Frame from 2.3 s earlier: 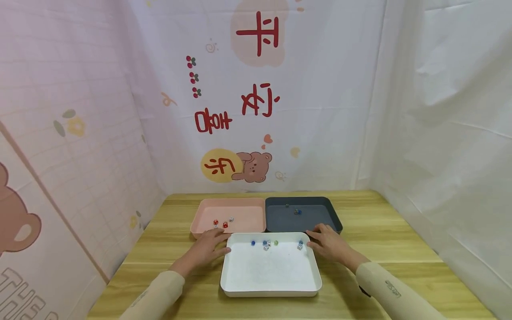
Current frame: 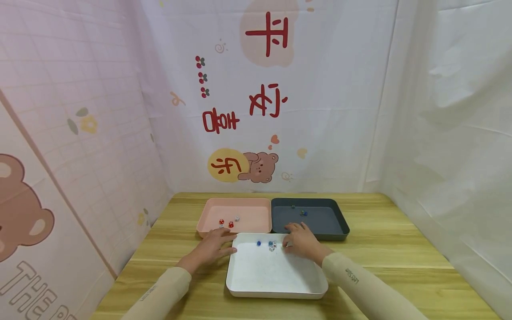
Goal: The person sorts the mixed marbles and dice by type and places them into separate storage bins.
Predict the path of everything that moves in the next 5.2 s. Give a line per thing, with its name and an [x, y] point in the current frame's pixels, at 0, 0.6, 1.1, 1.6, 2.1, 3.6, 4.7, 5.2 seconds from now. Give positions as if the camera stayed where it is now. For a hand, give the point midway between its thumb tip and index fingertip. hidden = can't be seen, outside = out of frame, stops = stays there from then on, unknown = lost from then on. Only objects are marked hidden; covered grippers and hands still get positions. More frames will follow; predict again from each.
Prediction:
green glass marble: [283, 244] [288, 235] [299, 223] [309, 219] [310, 216] [302, 213] stops
right hand: [286, 251] [289, 239] [300, 225] [310, 221] [312, 216] [306, 235] [309, 247] [309, 248]

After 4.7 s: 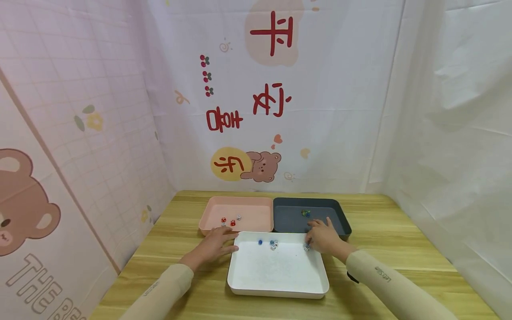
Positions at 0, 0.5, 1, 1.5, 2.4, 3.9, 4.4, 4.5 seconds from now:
light blue glass marble: [308, 244] [308, 243] [306, 235] [309, 222] [316, 216] [318, 209] stops
right hand: [311, 247] [311, 248] [307, 239] [311, 224] [316, 218] [316, 230] [318, 236] [318, 237]

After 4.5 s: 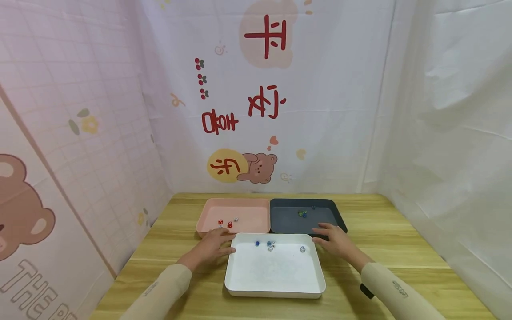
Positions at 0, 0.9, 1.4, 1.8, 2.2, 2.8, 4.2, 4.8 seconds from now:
clear die: [302, 249] [302, 249] [302, 249] [302, 249] [302, 249] [293, 241] [225, 217] [223, 219]
left hand: [234, 244] [269, 238] [294, 243] [301, 248] [303, 252] [295, 245] [224, 218] [224, 218]

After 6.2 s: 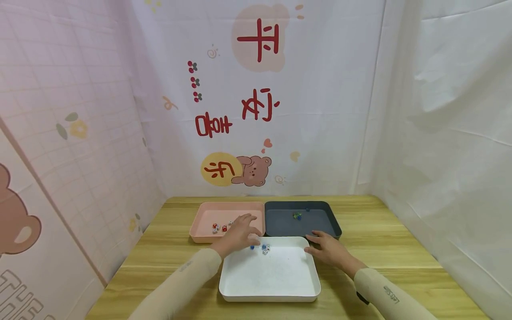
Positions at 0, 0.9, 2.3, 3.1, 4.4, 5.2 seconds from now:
clear die: [265, 252] [265, 252] [262, 242] [231, 219] [230, 222] hidden
left hand: [261, 242] [267, 254] [263, 245] [232, 223] [229, 223] [246, 225]

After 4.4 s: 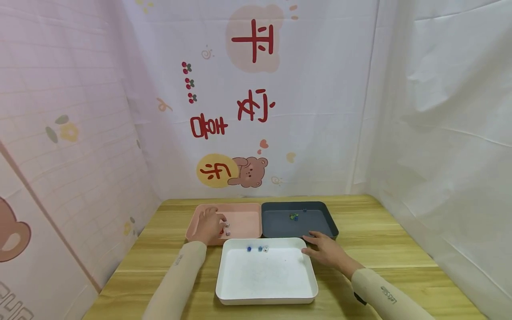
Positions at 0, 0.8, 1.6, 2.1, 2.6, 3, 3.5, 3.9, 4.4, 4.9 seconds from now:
clear die: [226, 224] hidden [229, 234] stops
clear die: [266, 249] [266, 249] [265, 248] [265, 248] [265, 248] [262, 239] [249, 226] [237, 223] [228, 222] [226, 225]
left hand: [225, 225] [243, 226] [266, 250] [267, 253] [266, 251] [264, 244] [249, 230] [239, 226] [228, 226] [228, 225]

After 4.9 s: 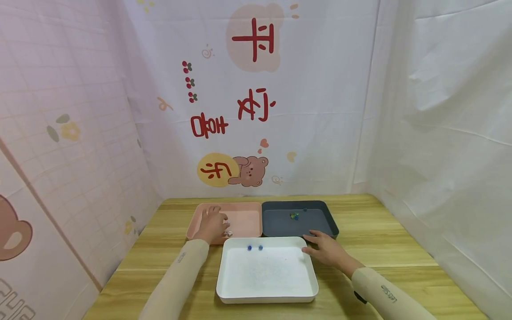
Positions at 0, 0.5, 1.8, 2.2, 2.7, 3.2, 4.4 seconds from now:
light blue glass marble: [260, 247] [260, 247] [260, 247] [261, 248] [263, 246] [276, 227] [302, 220]
left hand: [228, 225] [228, 225] [226, 249] stops
right hand: [305, 245] [305, 244] [266, 244] [261, 250] [264, 251] [277, 230] [303, 220]

